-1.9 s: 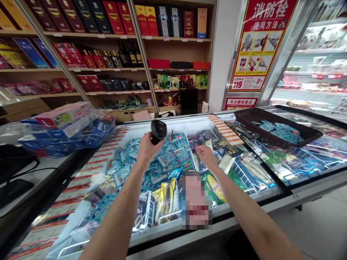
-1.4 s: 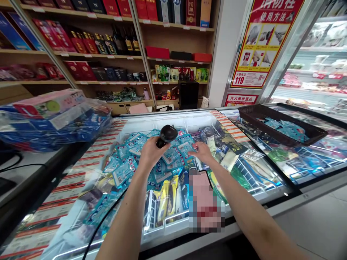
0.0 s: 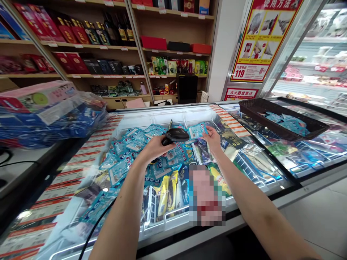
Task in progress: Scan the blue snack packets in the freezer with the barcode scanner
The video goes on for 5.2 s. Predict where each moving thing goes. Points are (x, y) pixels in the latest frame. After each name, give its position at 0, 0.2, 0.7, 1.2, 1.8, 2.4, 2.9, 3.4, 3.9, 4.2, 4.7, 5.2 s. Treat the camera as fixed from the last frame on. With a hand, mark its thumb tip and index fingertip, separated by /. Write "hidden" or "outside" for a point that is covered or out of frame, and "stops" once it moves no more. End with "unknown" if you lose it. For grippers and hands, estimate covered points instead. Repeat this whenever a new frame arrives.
black barcode scanner: (176, 136) (176, 136) (176, 136) (174, 133) (169, 129) (170, 130) (171, 132) (174, 133) (176, 134) (178, 133) stops
blue snack packet: (198, 131) (198, 131) (197, 131) (200, 130) (210, 133) stops
blue snack packet: hidden hidden hidden (187, 139) (187, 139) (186, 138) (192, 134) (194, 129) (196, 125) stops
left hand: (178, 146)/(172, 147) (177, 146)/(172, 147) (176, 146)/(171, 148) (176, 143)/(170, 144) (170, 139)/(166, 139) (171, 140)/(167, 140) (172, 142)/(168, 141) (174, 144)/(170, 144) (177, 144)/(172, 144) (179, 143)/(175, 142) stops
right hand: (203, 133)/(205, 128) (203, 133)/(205, 128) (204, 133)/(205, 128) (207, 133)/(209, 128) (214, 135)/(215, 130) (190, 136)/(194, 135) (197, 133)/(197, 130) (200, 131)/(201, 130) (201, 129)/(203, 129) (201, 130)/(202, 127) (202, 129)/(205, 128) (202, 128)/(202, 130)

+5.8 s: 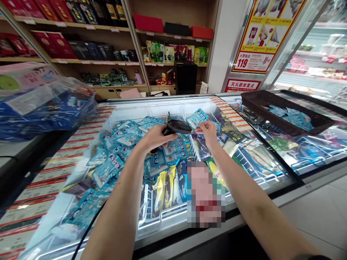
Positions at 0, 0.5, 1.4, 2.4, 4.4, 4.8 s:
black barcode scanner: (177, 127) (178, 127) (169, 122) (168, 122) (174, 126) (173, 125)
left hand: (179, 136)/(173, 138) (178, 136)/(172, 140) (171, 131)/(166, 133) (169, 132)/(165, 134) (175, 136)/(169, 137) (174, 134)/(169, 135)

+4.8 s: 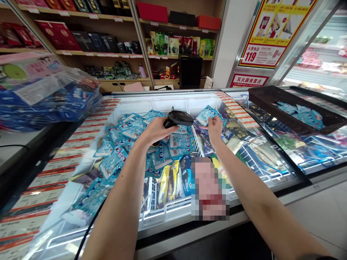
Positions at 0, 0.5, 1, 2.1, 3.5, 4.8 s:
black barcode scanner: (179, 118) (175, 117) (172, 114) (179, 122) (177, 120) (171, 119)
blue snack packet: hidden (180, 129) (180, 129) (200, 123) (210, 119) (212, 117)
left hand: (180, 128)/(174, 129) (176, 127)/(171, 128) (173, 124)/(169, 125) (179, 132)/(174, 132) (177, 132)/(174, 129) (171, 130)/(167, 128)
right hand: (210, 116)/(210, 119) (217, 122)/(220, 118) (186, 137)/(187, 133) (205, 119)/(206, 115) (221, 121)/(220, 118) (192, 129)/(192, 121)

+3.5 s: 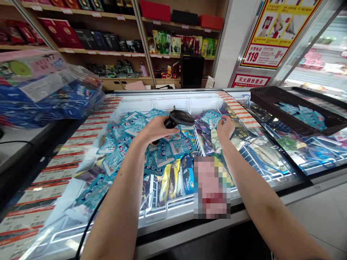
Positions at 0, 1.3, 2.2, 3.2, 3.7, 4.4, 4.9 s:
black barcode scanner: (180, 118) (173, 118) (177, 123) (178, 123) (178, 123) (176, 120) (173, 117)
blue snack packet: (188, 131) (191, 129) (200, 122) (200, 122) (200, 121) (211, 119) (209, 118)
left hand: (180, 131)/(176, 128) (174, 129)/(169, 127) (176, 132)/(170, 132) (177, 132)/(171, 132) (178, 131)/(171, 132) (175, 130)/(169, 129) (172, 127)/(165, 129)
right hand: (223, 121)/(222, 117) (193, 128)/(194, 120) (205, 119)/(207, 118) unknown

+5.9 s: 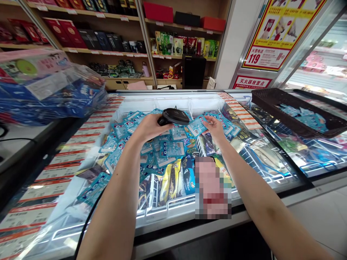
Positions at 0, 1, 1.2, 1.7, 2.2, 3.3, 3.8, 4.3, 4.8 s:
black barcode scanner: (174, 117) (180, 121) (180, 121) (181, 122) (180, 121) (170, 116) (171, 117) (173, 119) (174, 119)
blue snack packet: (197, 126) (200, 120) (200, 121) (200, 121) (200, 121) (206, 119) (211, 120) hidden hidden
blue snack packet: hidden hidden hidden hidden hidden (186, 128) (188, 127) (197, 119) (199, 117)
right hand: (204, 122)/(204, 117) (205, 121)/(206, 115) (205, 121)/(206, 116) (205, 121)/(206, 115) (205, 121)/(206, 115) (197, 125)/(194, 117) (191, 126)/(194, 122) (200, 120)/(204, 116) (204, 118)/(206, 115)

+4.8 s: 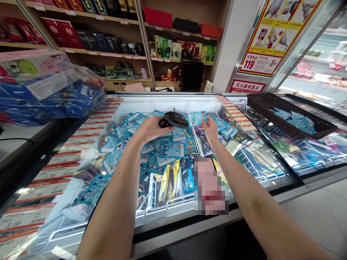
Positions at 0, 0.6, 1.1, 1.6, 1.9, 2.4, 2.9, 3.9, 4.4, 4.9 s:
black barcode scanner: (175, 120) (176, 121) (176, 121) (177, 121) (177, 121) (173, 117) (173, 113) (173, 117) (176, 120) (178, 122)
blue snack packet: (197, 118) (197, 119) (196, 119) (196, 119) (196, 119) (197, 119) (212, 123) (212, 123) hidden hidden
blue snack packet: hidden hidden hidden hidden hidden hidden (187, 132) (188, 135) (202, 124) (204, 122)
left hand: (174, 129)/(167, 129) (175, 130)/(168, 130) (175, 130)/(168, 130) (176, 130)/(169, 130) (175, 130)/(169, 130) (173, 125)/(165, 126) (173, 122)/(166, 122) (173, 127)/(165, 126) (175, 129)/(168, 127) (177, 131)/(170, 130)
right hand: (202, 120)/(204, 117) (201, 119)/(203, 116) (201, 119)/(201, 118) (201, 119)/(202, 116) (201, 119)/(201, 117) (205, 119)/(206, 113) (217, 126)/(214, 119) (188, 135)/(190, 130) (204, 125)/(205, 123) unknown

